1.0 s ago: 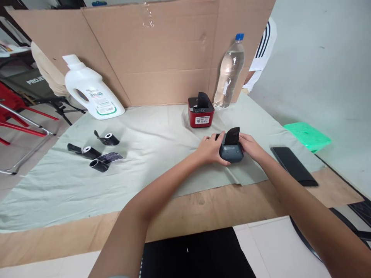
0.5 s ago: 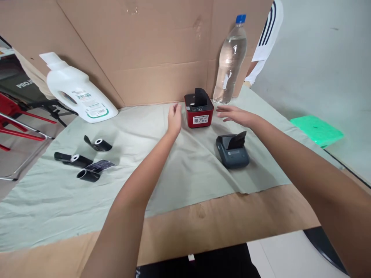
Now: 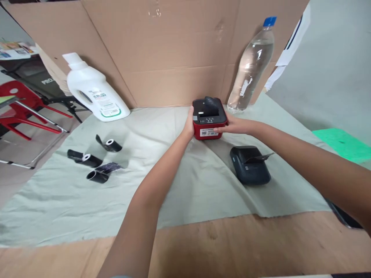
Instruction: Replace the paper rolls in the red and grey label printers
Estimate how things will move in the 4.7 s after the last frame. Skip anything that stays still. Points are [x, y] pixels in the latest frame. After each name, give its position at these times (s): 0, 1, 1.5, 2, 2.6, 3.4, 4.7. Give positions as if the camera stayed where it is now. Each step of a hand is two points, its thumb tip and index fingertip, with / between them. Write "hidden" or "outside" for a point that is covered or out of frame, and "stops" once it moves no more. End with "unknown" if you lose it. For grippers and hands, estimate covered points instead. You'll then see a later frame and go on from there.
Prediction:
red label printer: [209, 120] [169, 160] [169, 161] [172, 162] stops
black paper roll with long tail: hidden hidden hidden [171, 142] [172, 148] [74, 149] [102, 162]
left hand: [191, 104]/[205, 106] [147, 145]/[165, 142] [153, 163]/[154, 136] [154, 155]/[161, 144] [168, 154]/[173, 153] [94, 148]/[79, 149] [97, 142]/[99, 140]
right hand: [211, 133]/[205, 112] [162, 184]/[182, 140] [166, 185]/[184, 142] [168, 181]/[188, 144] [168, 183]/[181, 145] stops

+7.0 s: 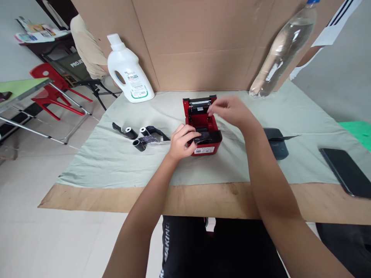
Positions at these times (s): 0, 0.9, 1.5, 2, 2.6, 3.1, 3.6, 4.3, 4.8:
red label printer: [204, 137] [202, 135] [201, 134] [248, 95] [246, 103] stops
grey label printer: [276, 144] [276, 144] [276, 144] [276, 144] [276, 144] [250, 144] [229, 138] [206, 141] [205, 144]
left hand: [198, 140]/[201, 136] [186, 125]/[184, 117] [187, 126]/[192, 117] unknown
right hand: [206, 111]/[205, 116] [211, 128]/[204, 112] [209, 138]/[207, 127] [250, 105]/[249, 91] [279, 110]/[264, 114] [253, 119]/[240, 119] [245, 113]/[224, 117] [215, 123]/[205, 122] [215, 130]/[205, 124]

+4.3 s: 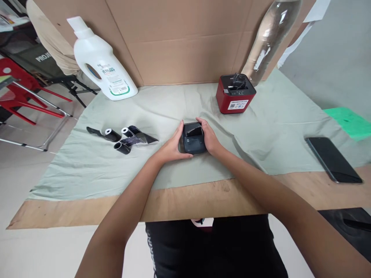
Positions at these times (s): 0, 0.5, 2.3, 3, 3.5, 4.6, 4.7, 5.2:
right hand: [202, 118]/[193, 117] [202, 126]/[193, 120] [281, 156]/[291, 161] [201, 112]/[195, 120] [203, 114]/[199, 113] [204, 114]/[199, 112] [207, 114]/[200, 114] [194, 132]/[195, 130]

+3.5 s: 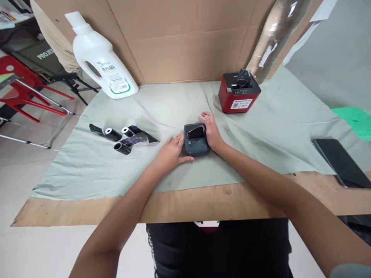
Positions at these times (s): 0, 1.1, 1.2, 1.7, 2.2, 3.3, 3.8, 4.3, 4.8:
grey label printer: [196, 140] [195, 140] [196, 140] [195, 142] [194, 143] [185, 145] [189, 139] [191, 140] [194, 142]
black paper roll with white core: [112, 134] [112, 134] [112, 134] [112, 134] [112, 134] [112, 134] [109, 134] [130, 119] [196, 127]
black paper roll with white core: hidden [195, 128] [195, 128] [195, 132] [195, 131] [155, 109] stops
left hand: [193, 159]/[187, 135] [189, 133]/[187, 121] [189, 136]/[188, 123] [187, 147]/[193, 143] [185, 144]/[191, 138] [185, 138]/[187, 141] [187, 139]/[192, 135] unknown
right hand: [205, 114]/[201, 113] [206, 115]/[201, 112] [210, 115]/[202, 114] [196, 132]/[196, 130] [195, 133]/[198, 129] [156, 110]/[148, 108] [106, 135]/[108, 129] [135, 124]/[130, 126] [196, 128]/[190, 122]

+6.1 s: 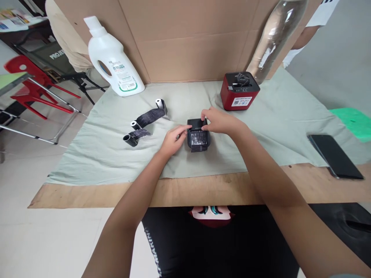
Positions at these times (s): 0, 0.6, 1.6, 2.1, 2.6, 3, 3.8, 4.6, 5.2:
red label printer: [239, 92] [239, 92] [239, 92] [241, 93] [203, 108] [196, 128] [197, 132] stops
grey label printer: [198, 136] [197, 134] [270, 134] [268, 132] stops
black paper roll with white core: hidden hidden hidden hidden hidden hidden [195, 115] [198, 121] [153, 120]
left hand: [185, 132]/[191, 128] [190, 150]/[187, 119] [265, 151]/[264, 118] unknown

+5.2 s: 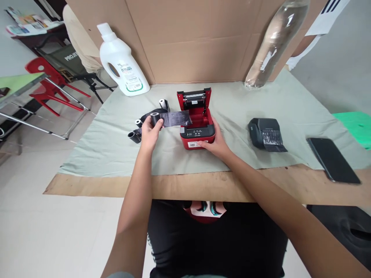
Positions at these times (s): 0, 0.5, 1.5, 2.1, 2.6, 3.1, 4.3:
black paper roll with white core: [157, 119] [150, 119] [135, 117] [154, 123] [157, 128] [160, 128] [160, 128]
black paper roll with long tail: [140, 124] [140, 124] [140, 124] [140, 124] [140, 124] [141, 124] [196, 109]
left hand: [163, 116]/[160, 119] [157, 119]/[148, 116] [139, 115]/[130, 108] [159, 122]/[152, 119] [159, 123]/[156, 128] [143, 121]/[137, 124] [202, 108]/[201, 108]

